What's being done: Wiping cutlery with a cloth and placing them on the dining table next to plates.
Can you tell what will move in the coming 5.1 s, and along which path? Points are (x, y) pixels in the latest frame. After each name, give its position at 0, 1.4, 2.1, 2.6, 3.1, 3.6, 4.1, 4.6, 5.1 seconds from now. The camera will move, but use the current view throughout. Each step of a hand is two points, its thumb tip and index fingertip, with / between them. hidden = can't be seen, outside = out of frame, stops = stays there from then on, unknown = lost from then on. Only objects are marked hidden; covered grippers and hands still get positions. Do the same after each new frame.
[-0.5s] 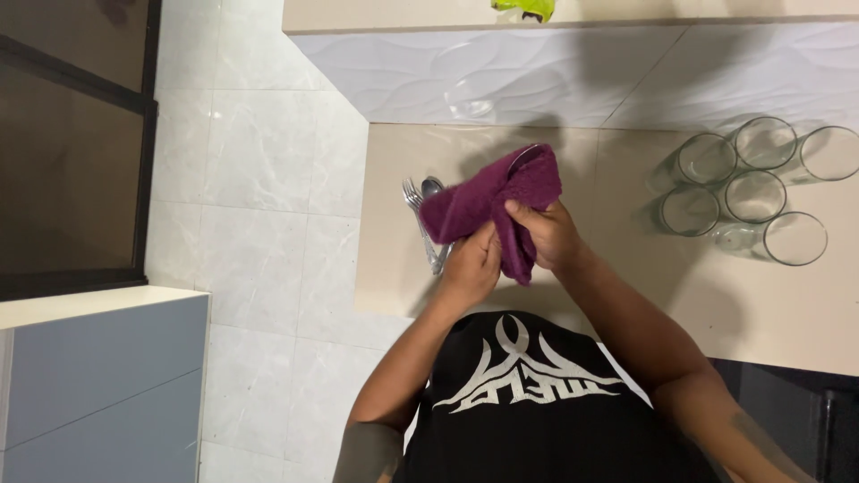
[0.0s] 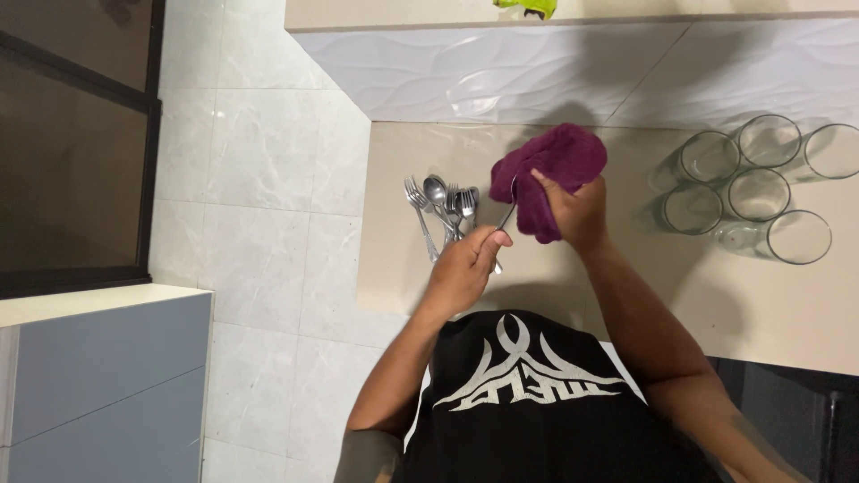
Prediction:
purple cloth: (548, 172) (564, 161) (513, 201) (535, 205) (530, 179) (528, 178) (502, 206) (508, 215) (506, 222)
metal spoon: (506, 219) (483, 215) (503, 223) (479, 209) (506, 222) (512, 222) (509, 171) (477, 195) (453, 180)
left hand: (503, 233)/(507, 243) (484, 239)/(482, 227) (509, 237)/(512, 228) (475, 225)/(484, 221) (503, 238)/(509, 233) (506, 239)/(525, 239) (500, 227)/(505, 239) (483, 196)/(488, 190) (468, 195)/(476, 192)
right hand: (537, 174)/(540, 159) (585, 145)/(576, 127) (516, 203)/(508, 186) (544, 213)/(533, 184) (533, 176)/(536, 157) (537, 174)/(535, 152) (513, 196)/(509, 183) (499, 220)/(499, 209) (491, 231)/(489, 215)

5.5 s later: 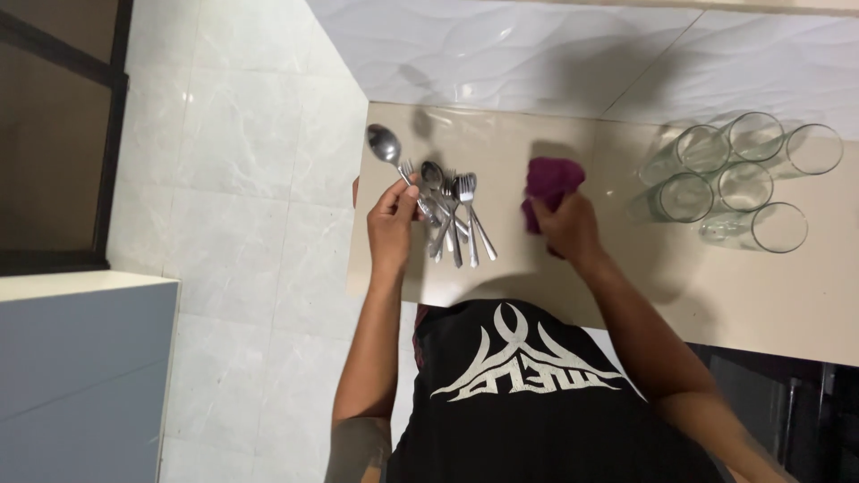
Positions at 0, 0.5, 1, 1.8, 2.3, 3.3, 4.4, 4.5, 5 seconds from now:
purple cloth: (552, 188) (529, 200) (546, 214) (546, 214) hidden hidden hidden hidden hidden
metal spoon: (405, 176) (422, 189) (330, 170) outside outside outside outside outside outside
left hand: (413, 188)/(417, 179) (426, 207)/(427, 203) (319, 188)/(325, 181) outside outside outside outside outside outside
right hand: (532, 202)/(547, 213) (504, 193)/(512, 186) (331, 176)/(336, 170) outside outside outside outside outside outside

